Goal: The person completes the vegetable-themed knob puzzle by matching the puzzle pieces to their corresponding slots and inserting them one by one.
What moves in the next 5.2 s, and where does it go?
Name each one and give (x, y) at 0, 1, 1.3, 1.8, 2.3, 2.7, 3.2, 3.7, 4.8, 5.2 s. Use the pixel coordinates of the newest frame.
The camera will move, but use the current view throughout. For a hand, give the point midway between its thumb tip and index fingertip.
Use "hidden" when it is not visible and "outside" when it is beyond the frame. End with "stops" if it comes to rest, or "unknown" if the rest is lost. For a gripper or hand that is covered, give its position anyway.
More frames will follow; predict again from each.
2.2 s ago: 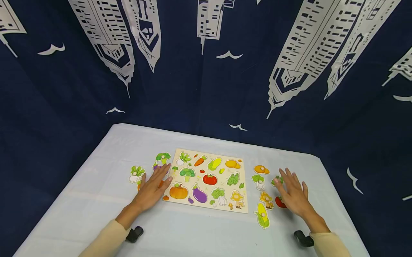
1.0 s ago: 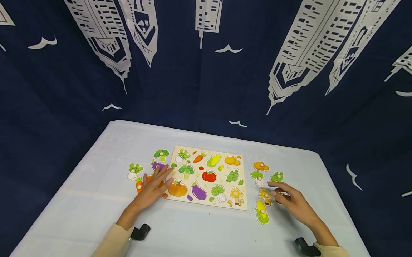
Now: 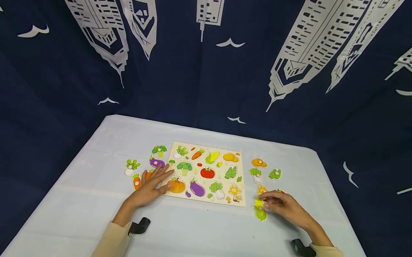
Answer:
yellow and green corn puzzle piece: (260, 209) (260, 209) (260, 209) (260, 209) (260, 208) (260, 209) (260, 203) (254, 190) (237, 171) (229, 167)
right hand: (266, 201) (265, 207) (263, 208) (263, 210) (263, 210) (262, 210) (264, 204) (257, 189) (241, 169) (233, 165)

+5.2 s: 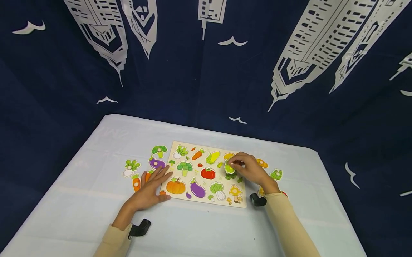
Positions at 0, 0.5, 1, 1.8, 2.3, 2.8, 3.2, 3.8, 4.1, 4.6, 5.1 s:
yellow and green corn puzzle piece: (230, 168) (223, 165) (219, 161) (213, 158) stops
right hand: (234, 165) (227, 162) (223, 159) (219, 156) (215, 157) (215, 157) (215, 157) (215, 157) (215, 156) (221, 155) (228, 157)

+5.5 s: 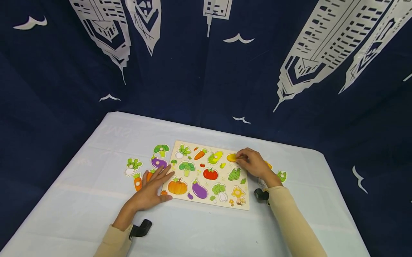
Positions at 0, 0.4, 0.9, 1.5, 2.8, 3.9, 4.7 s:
orange potato puzzle piece: (266, 164) (266, 164) (266, 164) (266, 164) (263, 164) (260, 162) (253, 159)
right hand: (240, 159) (249, 160) (260, 163) (266, 164) (268, 164) (265, 161) (258, 159)

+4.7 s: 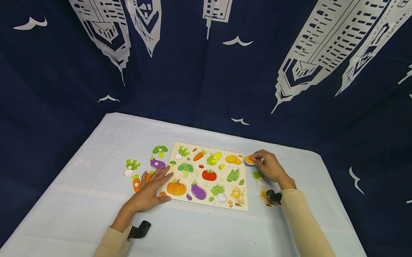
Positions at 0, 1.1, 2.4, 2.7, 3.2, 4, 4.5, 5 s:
orange potato puzzle piece: (252, 160) (237, 159) (232, 159) stops
right hand: (256, 160) (242, 160) (236, 160) (235, 160) (235, 160) (235, 159) (237, 158) (249, 156)

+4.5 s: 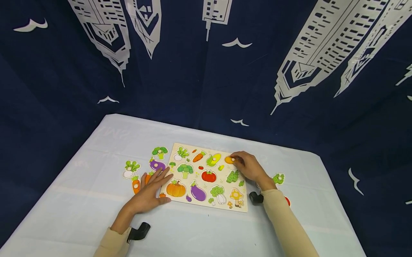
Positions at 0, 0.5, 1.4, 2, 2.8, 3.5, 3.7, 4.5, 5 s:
right hand: (237, 159) (248, 157) (268, 161) (276, 171) (282, 180) (282, 180) (282, 180) (282, 177) (280, 174)

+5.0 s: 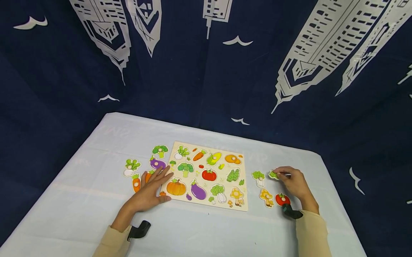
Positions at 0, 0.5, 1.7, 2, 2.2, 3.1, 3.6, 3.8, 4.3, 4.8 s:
green pea pod puzzle piece: (274, 175) (268, 173) (257, 170) (252, 171) (249, 172) (237, 175) (233, 176) stops
right hand: (280, 173) (274, 171) (262, 168) (257, 169) (255, 171) (242, 173) (237, 175) stops

